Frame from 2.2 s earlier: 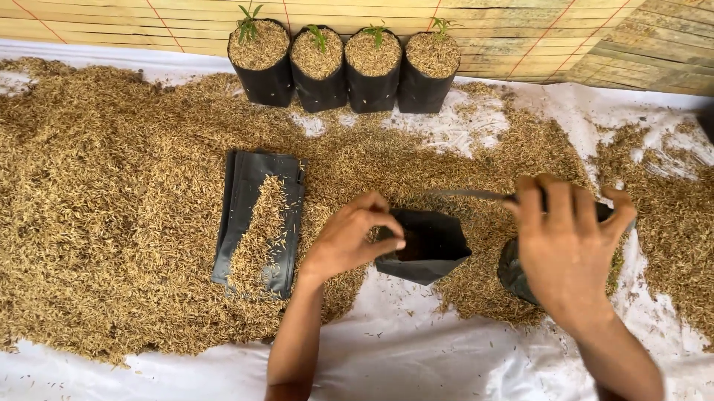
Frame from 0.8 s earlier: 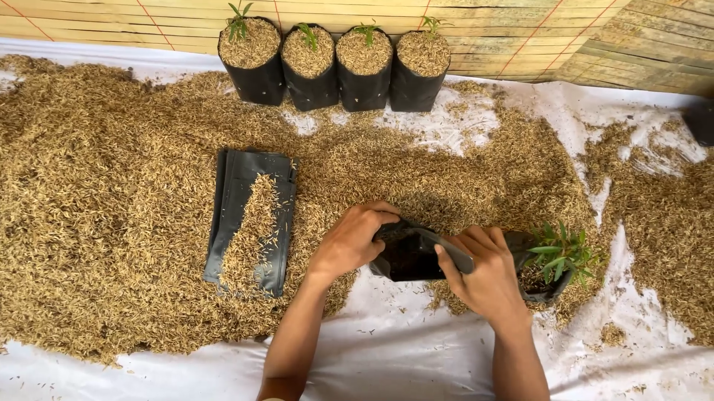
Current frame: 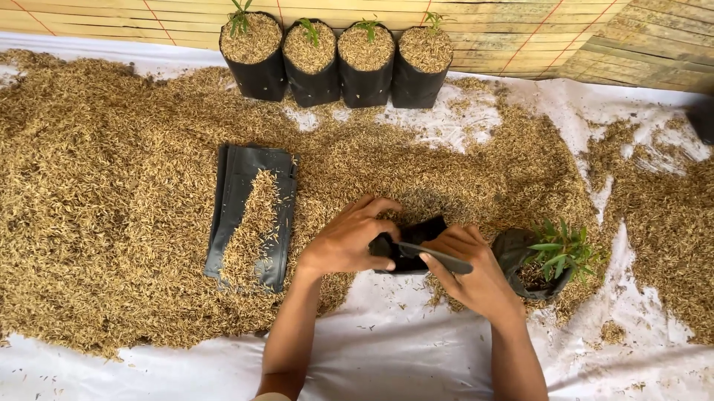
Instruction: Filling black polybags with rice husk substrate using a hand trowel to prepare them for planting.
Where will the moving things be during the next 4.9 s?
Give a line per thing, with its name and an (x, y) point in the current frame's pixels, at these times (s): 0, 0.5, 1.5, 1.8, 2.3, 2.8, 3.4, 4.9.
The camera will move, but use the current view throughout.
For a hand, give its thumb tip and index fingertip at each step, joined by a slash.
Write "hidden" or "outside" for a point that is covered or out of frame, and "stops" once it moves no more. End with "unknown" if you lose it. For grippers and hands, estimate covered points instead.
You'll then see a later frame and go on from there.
dark hand trowel: (426, 254) (458, 255) (450, 244) (455, 254) (473, 273) (457, 259) (439, 244) (525, 181)
open black polybag: (411, 247) (423, 255) (419, 256) (409, 255) (420, 270) (419, 262) (416, 258) (425, 254)
left hand: (388, 265)/(398, 238) (389, 283)/(397, 277) (415, 270)/(409, 239) (394, 240)/(389, 235) (395, 244)/(389, 245) (403, 243)/(400, 234) (400, 239)/(400, 230) (404, 275)/(407, 260)
right hand: (428, 251)/(423, 260) (461, 257)/(460, 265) (453, 249)/(454, 251) (457, 261)/(460, 255) (472, 280)/(476, 288) (459, 263)/(459, 262) (440, 248)/(436, 242) (541, 188)/(532, 180)

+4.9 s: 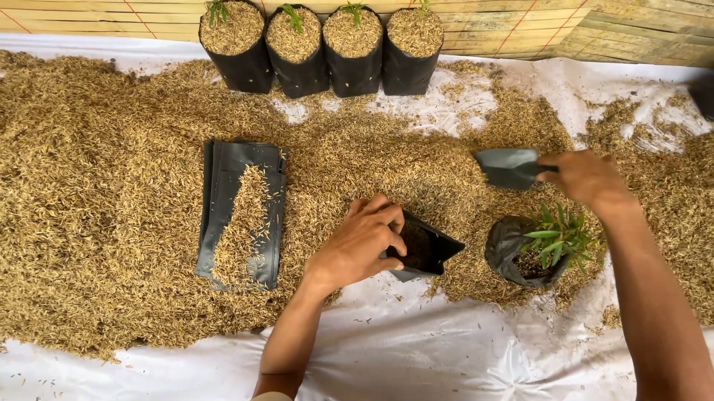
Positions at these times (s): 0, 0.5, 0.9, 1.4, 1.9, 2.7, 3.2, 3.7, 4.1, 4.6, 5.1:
dark hand trowel: (524, 168) (493, 169) (473, 173) (492, 162) (467, 210) (533, 145) (469, 163) (474, 165) (491, 187) (459, 228) (548, 211)
open black polybag: (422, 246) (422, 247) (421, 250) (425, 244) (423, 247) (419, 253) (415, 254) (409, 259) (408, 258) (409, 262) (407, 257)
left hand: (401, 268)/(404, 253) (390, 260)/(399, 258) (390, 257)/(399, 258) (401, 257)/(405, 250) (403, 258)/(407, 249) (405, 244)/(405, 236) (400, 237)/(407, 220) (386, 229)/(397, 222) (385, 219)/(388, 208) (380, 216)/(384, 214) (386, 214)/(386, 212)
right hand: (541, 175)/(532, 167) (505, 168)/(500, 164) (478, 171)/(478, 170) (513, 164)/(510, 152) (484, 212)/(475, 192) (543, 145)/(557, 153) (482, 164)/(476, 160) (488, 163)/(492, 158) (510, 188)/(506, 176) (478, 216)/(485, 200) (519, 218)/(533, 197)

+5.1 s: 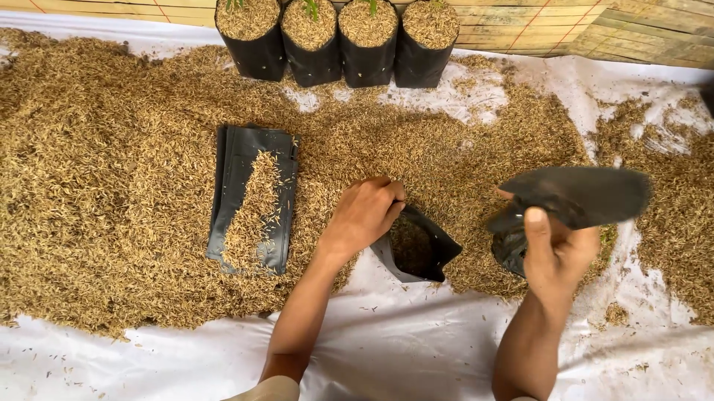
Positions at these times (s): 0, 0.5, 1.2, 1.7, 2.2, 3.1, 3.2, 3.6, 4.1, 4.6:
dark hand trowel: (563, 200) (453, 235) (450, 238) (453, 240) (455, 243) (439, 242) (448, 245) (433, 254) (442, 243) (440, 246)
left hand: (396, 202)/(396, 200) (392, 210)/(396, 203) (375, 212)/(381, 207) (386, 232)/(401, 222) (395, 226)/(405, 212) (380, 233)/(405, 212) (380, 232)/(402, 209) (385, 235)/(406, 219) (395, 228)/(409, 212) (396, 211)/(399, 206)
right hand: (533, 207)/(549, 185) (430, 232)/(425, 228) (435, 228)/(432, 232) (447, 239)/(440, 243) (443, 238)/(443, 237) (424, 236)/(423, 238) (428, 235)/(425, 239) (420, 256)/(419, 257) (434, 243)/(432, 243) (420, 237)/(422, 240)

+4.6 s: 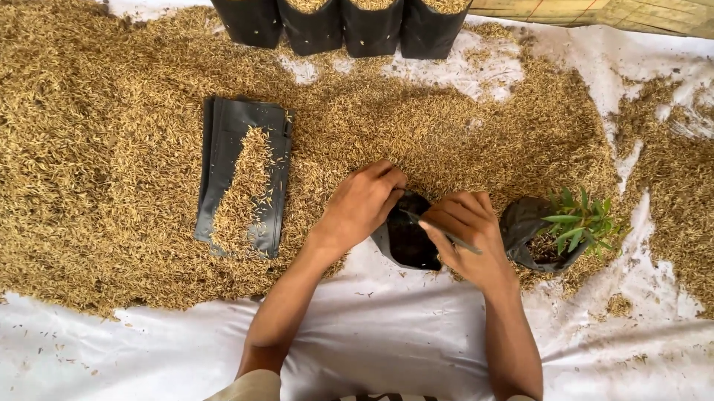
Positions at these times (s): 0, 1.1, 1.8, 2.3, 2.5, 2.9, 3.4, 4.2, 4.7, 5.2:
dark hand trowel: (441, 232) (459, 240) (443, 253) (436, 242) (432, 234) (440, 229) (449, 238) (454, 228) (442, 242) (441, 236)
left hand: (396, 193)/(399, 187) (410, 197)/(416, 192) (374, 209)/(391, 183) (383, 197)/(388, 193) (388, 201)/(387, 194) (388, 198)/(393, 190) (384, 226)/(401, 226) (383, 243)/(391, 238) (382, 244)/(389, 240) (391, 254)/(399, 234)
right hand: (420, 221)/(423, 224) (449, 239)/(447, 240) (428, 249)/(428, 253) (421, 233)/(421, 236) (418, 228)/(421, 231) (426, 224)/(430, 222) (438, 239)/(438, 237) (450, 234)/(449, 232) (437, 242)/(435, 244) (430, 228)/(426, 230)

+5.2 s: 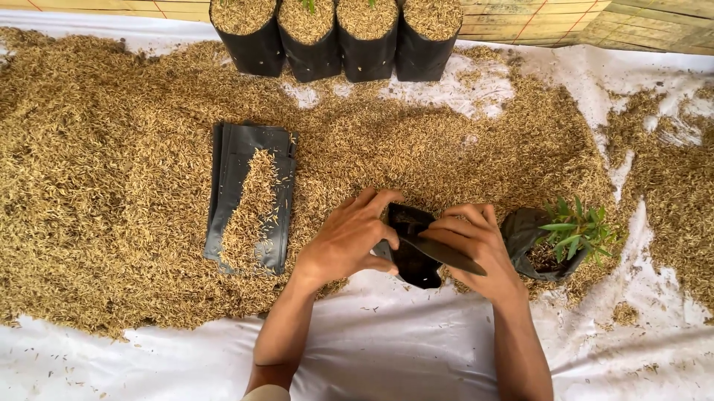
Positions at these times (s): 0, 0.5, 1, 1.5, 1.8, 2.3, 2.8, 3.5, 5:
dark hand trowel: (438, 251) (429, 246) (432, 251) (429, 254) (518, 171) (508, 108) (512, 122) (492, 140) (488, 124)
left hand: (391, 269)/(398, 249) (373, 255)/(383, 252) (376, 255)/(386, 254) (389, 270)/(393, 234) (390, 271)/(395, 218) (392, 271)/(396, 216) (388, 270)/(394, 217) (389, 270)/(396, 215) (379, 206)/(383, 190)
right hand: (427, 243)/(424, 245) (416, 243)/(418, 243) (422, 255)/(421, 253) (417, 266)/(418, 254) (513, 184)/(509, 191) (512, 110)/(521, 118) (554, 116)/(525, 105) (522, 149)/(506, 131) (507, 122)/(501, 116)

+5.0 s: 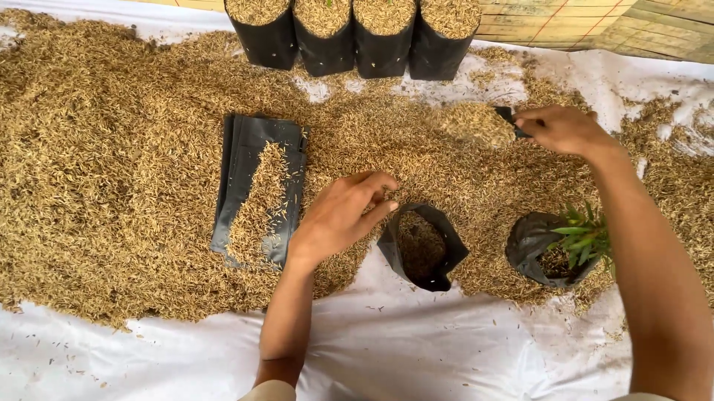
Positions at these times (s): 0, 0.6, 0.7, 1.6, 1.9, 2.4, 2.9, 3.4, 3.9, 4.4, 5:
dark hand trowel: (500, 123) (493, 218) (483, 224) (554, 144) (469, 143) (484, 141) (510, 144) (512, 194) (486, 226) (594, 205) (457, 237)
left hand: (388, 201)/(393, 185) (394, 213)/(389, 202) (393, 213)/(389, 206) (407, 219)/(367, 238) (402, 223)/(378, 240) (405, 216)/(388, 218) (435, 237)/(447, 216) (400, 215)/(395, 207) (395, 211)/(402, 208) (397, 208)/(403, 204) (398, 208)/(404, 202)
right hand: (520, 120)/(513, 115) (532, 207)/(514, 196) (522, 213)/(505, 204) (572, 133)/(597, 165) (492, 146)/(490, 143) (499, 137)/(515, 146) (526, 140)/(540, 150) (538, 190)/(546, 177) (493, 204)/(536, 209) (563, 216)/(587, 192) (449, 238)/(449, 235)

